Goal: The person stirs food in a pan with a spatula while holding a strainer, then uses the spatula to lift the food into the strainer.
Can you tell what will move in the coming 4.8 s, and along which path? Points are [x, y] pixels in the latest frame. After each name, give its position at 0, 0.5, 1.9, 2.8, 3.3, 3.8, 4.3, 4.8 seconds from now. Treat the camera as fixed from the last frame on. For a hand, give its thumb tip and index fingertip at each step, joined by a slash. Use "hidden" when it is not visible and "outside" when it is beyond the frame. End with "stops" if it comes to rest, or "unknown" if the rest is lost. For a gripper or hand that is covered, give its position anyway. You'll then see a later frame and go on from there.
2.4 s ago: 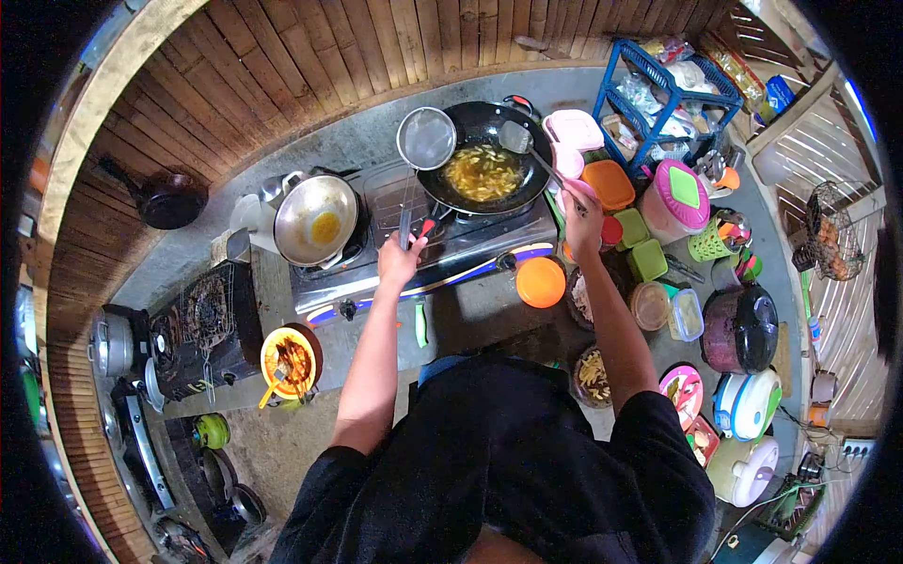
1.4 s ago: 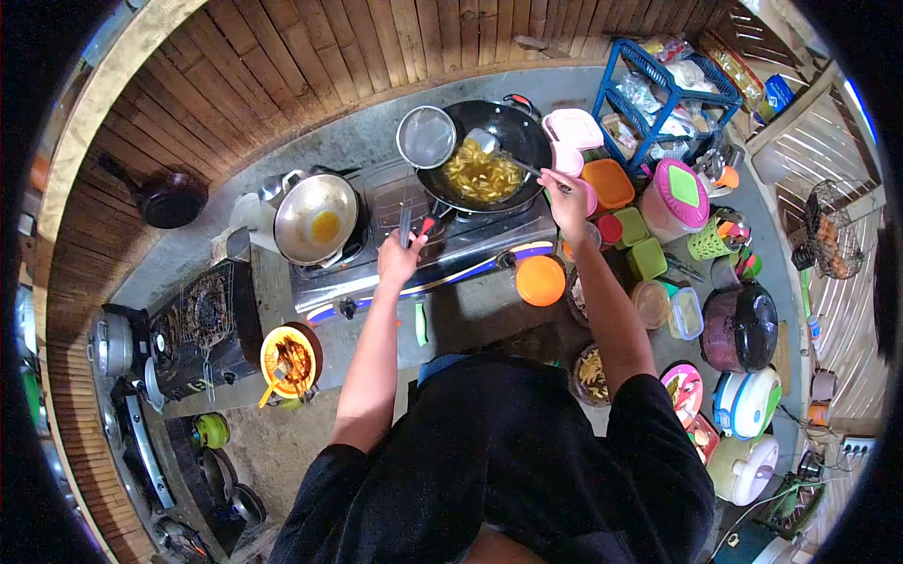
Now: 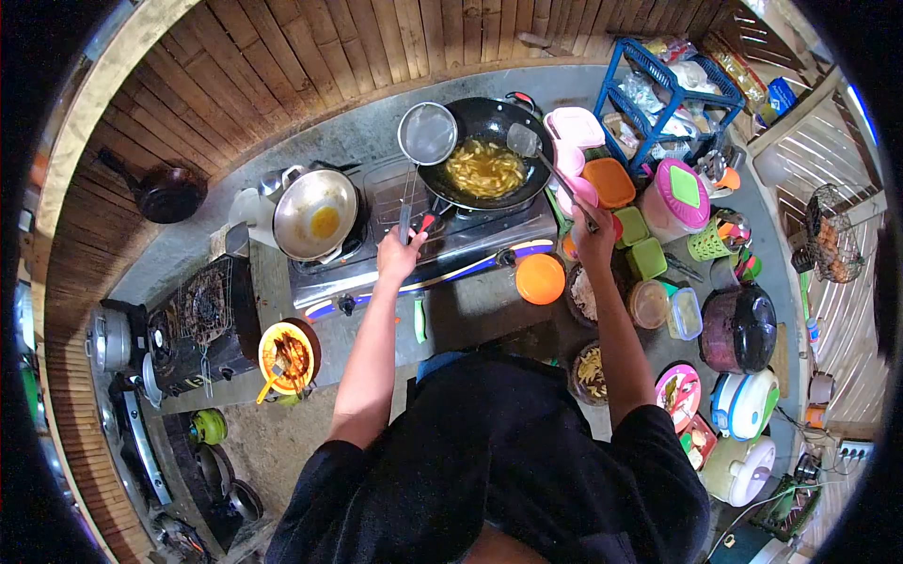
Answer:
metal spatula with dark handle: [543, 159] [530, 181] [545, 162] [535, 173] [523, 157] [509, 174] [535, 159] [530, 151]
right hand: [576, 209]/[578, 196] [566, 211]/[568, 202] [570, 198]/[574, 188] [568, 198]/[571, 190] [560, 188]/[558, 181] [554, 185]/[547, 183] [563, 189]/[567, 181] [563, 183]/[564, 177]

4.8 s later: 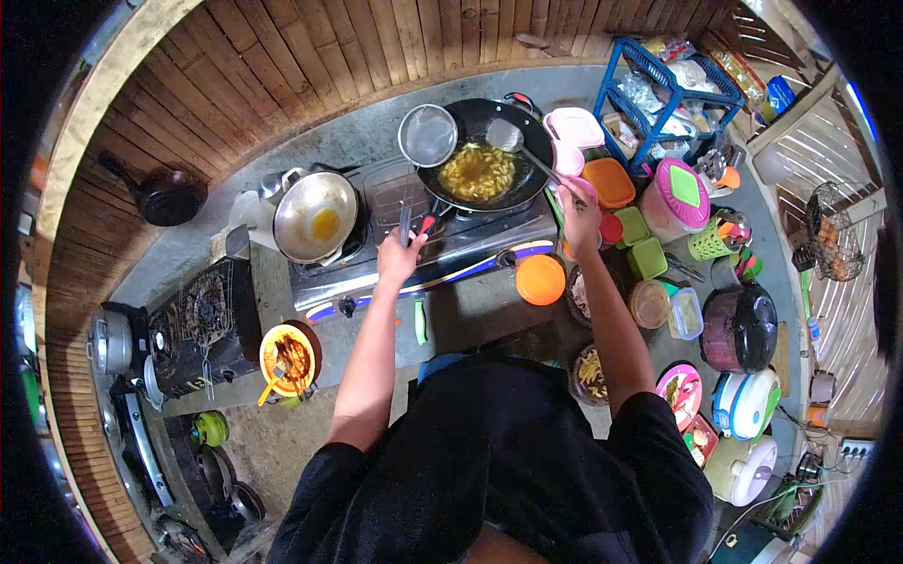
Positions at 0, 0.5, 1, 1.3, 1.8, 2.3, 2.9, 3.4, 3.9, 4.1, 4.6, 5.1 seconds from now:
metal spatula with dark handle: [529, 152] [514, 169] [509, 161] [514, 162] [504, 152] [540, 145] [533, 153] [530, 168] [537, 180] [524, 192] [547, 175] [515, 171]
right hand: [562, 184]/[563, 177] [556, 181]/[552, 175] [544, 173]/[541, 168] [557, 181]/[551, 178] [532, 168]/[532, 161] [566, 173]/[567, 165] [565, 189]/[569, 178] [559, 195]/[562, 185] [559, 202]/[564, 194] [561, 204]/[558, 202] [568, 200]/[571, 189] [549, 196]/[547, 190]

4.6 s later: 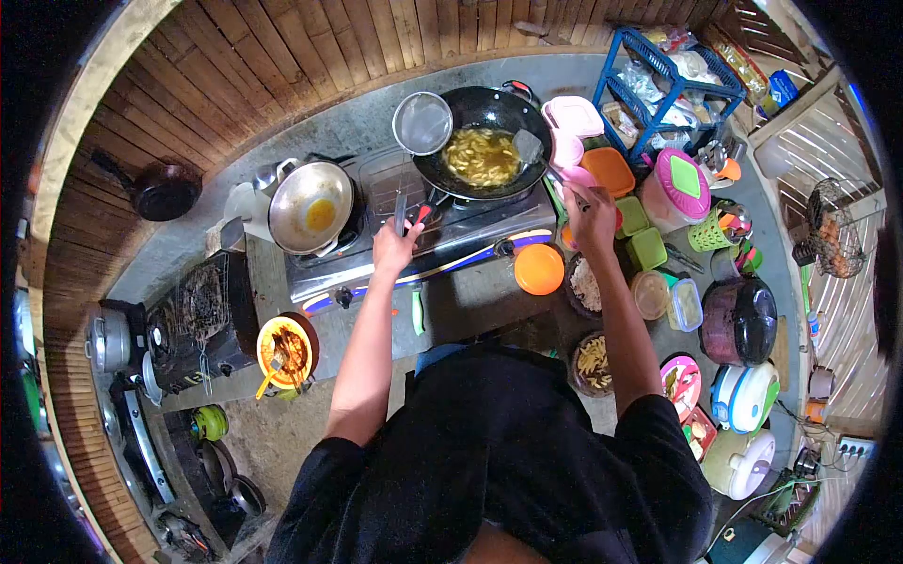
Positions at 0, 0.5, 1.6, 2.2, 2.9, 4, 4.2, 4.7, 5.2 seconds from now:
metal spatula with dark handle: [546, 164] [513, 159] [528, 155] [537, 143] [536, 143] [531, 175] [517, 167] [517, 179] [534, 158]
right hand: [567, 188]/[570, 177] [548, 185]/[545, 179] [564, 181]/[563, 176] [562, 174]/[565, 166] [566, 181]/[568, 170] [556, 197]/[558, 187] [556, 193]/[556, 184] [559, 198]/[557, 190] [564, 190]/[566, 180]

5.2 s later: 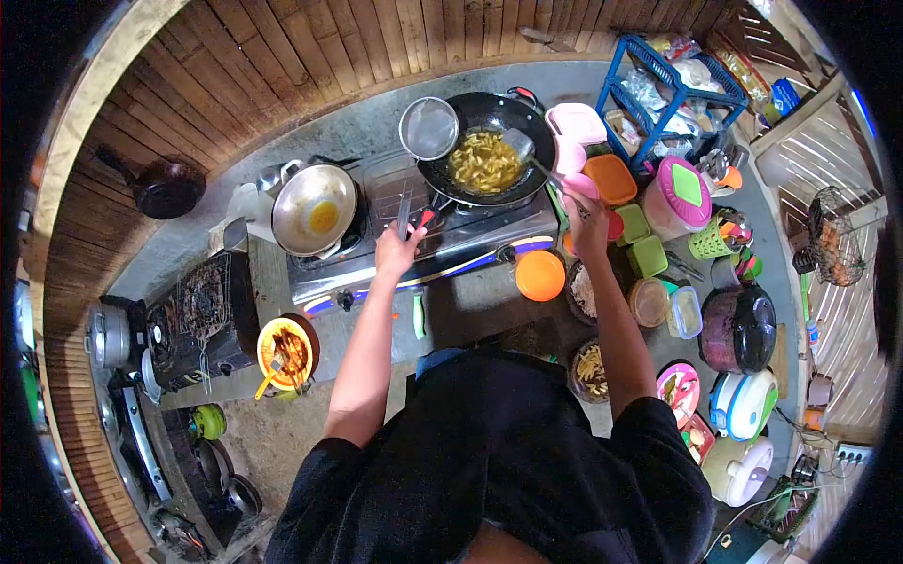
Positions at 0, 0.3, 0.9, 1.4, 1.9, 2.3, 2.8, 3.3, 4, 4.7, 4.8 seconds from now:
metal spatula with dark handle: [538, 165] [525, 160] [526, 154] [508, 162] [541, 158] [523, 154] [507, 163] [552, 151] [546, 149] [551, 154] [549, 166]
right hand: [566, 197]/[569, 187] [565, 192]/[562, 184] [564, 181]/[560, 175] [548, 174]/[543, 168] [573, 186]/[573, 178] [566, 188]/[562, 181] [546, 173]/[540, 167] [576, 189]/[576, 180] [569, 188]/[572, 179] [567, 196]/[570, 185] [565, 204]/[569, 193]

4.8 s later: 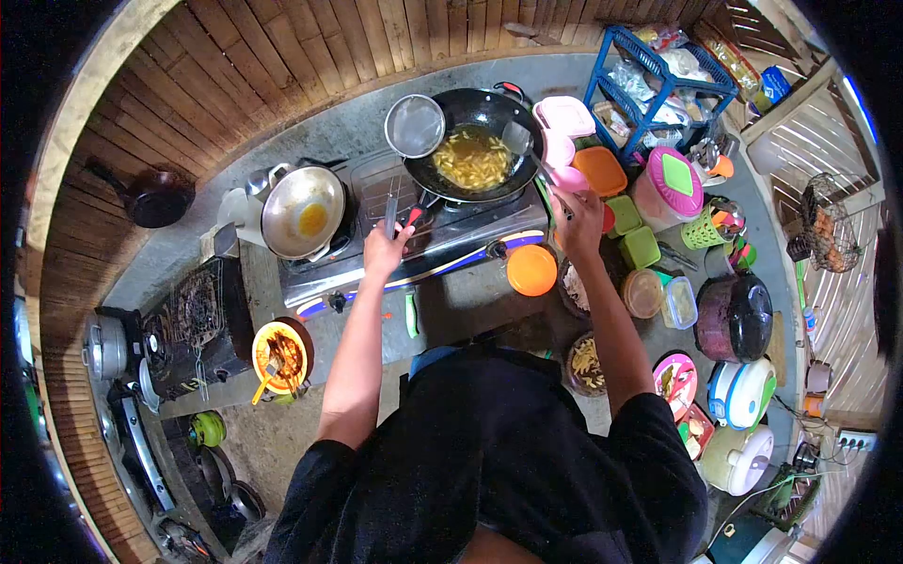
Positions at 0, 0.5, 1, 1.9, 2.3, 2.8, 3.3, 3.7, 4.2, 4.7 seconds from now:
metal spatula with dark handle: [536, 159] [519, 151] [517, 177] [499, 160] [529, 144] [501, 174] [511, 141] [500, 155] [511, 171] [539, 149]
right hand: [553, 197]/[557, 186] [550, 193]/[552, 182] [551, 203]/[552, 193] [537, 176]/[533, 170] [558, 184]/[560, 173] [547, 198]/[543, 191] [539, 174]/[541, 162] [544, 178]/[539, 171] [548, 192]/[546, 183] [561, 188]/[563, 176]

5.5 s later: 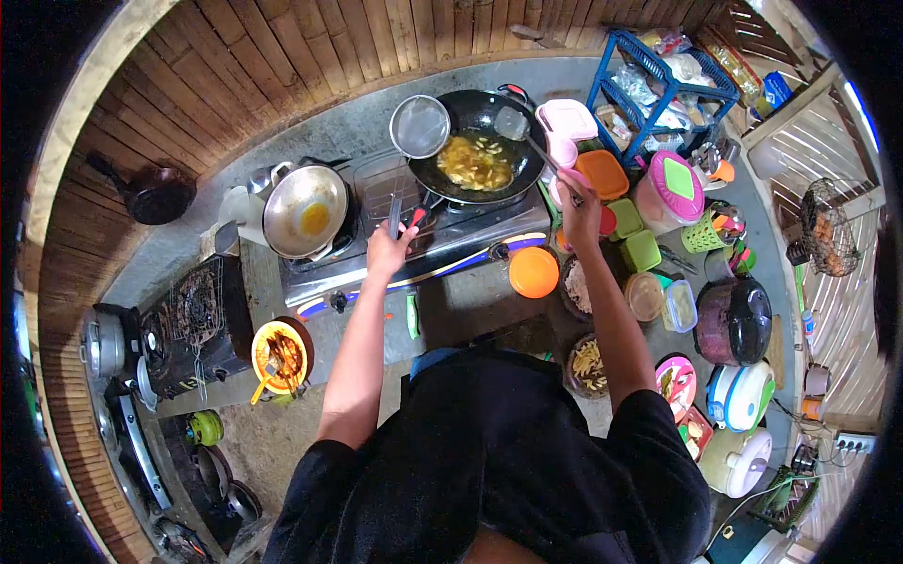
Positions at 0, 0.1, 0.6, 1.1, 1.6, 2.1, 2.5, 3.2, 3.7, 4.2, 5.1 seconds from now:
metal spatula with dark handle: [535, 145] [536, 143] [502, 151] [501, 159] [533, 144] [507, 165] [538, 164] [537, 157] [507, 158] [510, 166] [514, 164]
right hand: [560, 183]/[562, 174] [558, 179]/[561, 169] [544, 176]/[538, 169] [536, 167]/[534, 161] [557, 184]/[559, 171] [557, 196]/[552, 185] [563, 201]/[563, 189] [555, 190]/[559, 179] [546, 193]/[543, 183] [545, 191]/[543, 182] [546, 205]/[548, 194]

